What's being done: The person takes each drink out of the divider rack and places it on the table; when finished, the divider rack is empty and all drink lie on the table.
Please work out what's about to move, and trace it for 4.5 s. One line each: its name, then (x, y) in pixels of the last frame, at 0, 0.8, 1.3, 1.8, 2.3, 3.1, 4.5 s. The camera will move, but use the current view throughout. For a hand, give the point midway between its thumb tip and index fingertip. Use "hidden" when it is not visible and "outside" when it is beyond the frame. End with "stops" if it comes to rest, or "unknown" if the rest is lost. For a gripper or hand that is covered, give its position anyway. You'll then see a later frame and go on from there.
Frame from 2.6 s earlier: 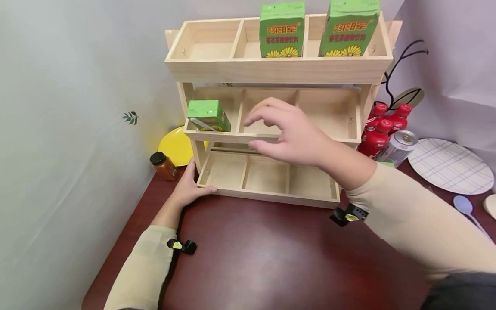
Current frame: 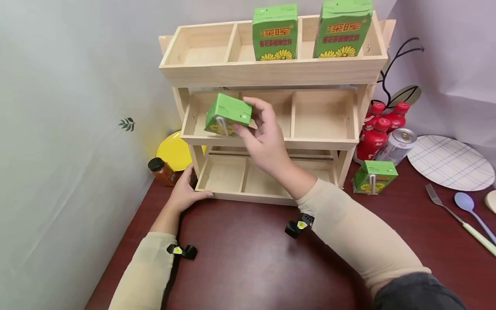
green drink carton: (228, 115) (272, 118) (299, 131) (323, 147) (344, 157) (398, 149) (422, 170)
right hand: (236, 111) (286, 113) (314, 128) (337, 149) (360, 161) (425, 150) (437, 160)

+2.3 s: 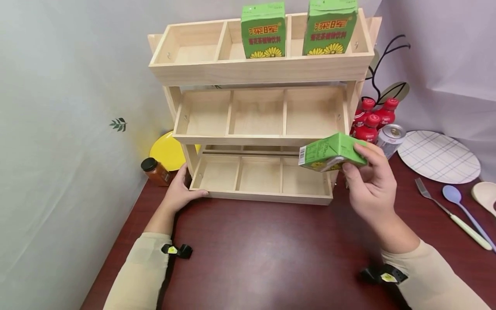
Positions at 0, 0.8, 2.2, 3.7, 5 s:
green drink carton: (333, 153) (386, 144) (410, 165) (399, 173) (401, 174)
right hand: (349, 157) (412, 145) (425, 154) (414, 167) (357, 61)

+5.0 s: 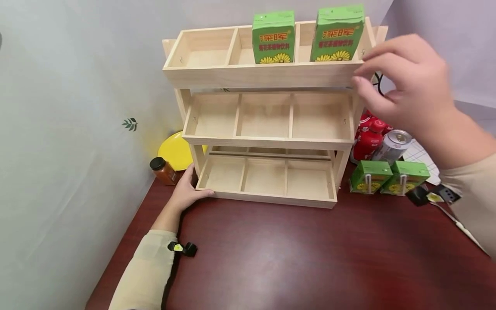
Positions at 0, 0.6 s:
right hand: (364, 68) (291, 18)

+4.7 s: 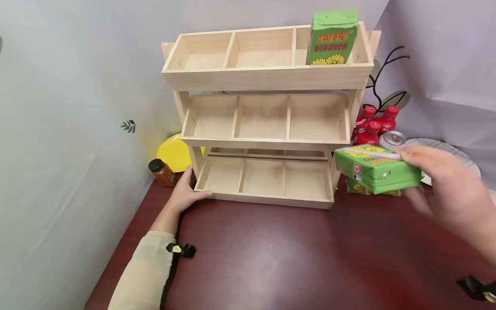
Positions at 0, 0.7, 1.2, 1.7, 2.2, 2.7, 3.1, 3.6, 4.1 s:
green drink carton: (377, 169) (375, 189) (372, 196) stops
right hand: (406, 167) (396, 191) (385, 196) (377, 191) (380, 189) (380, 187) (370, 157) (363, 115) (381, 52)

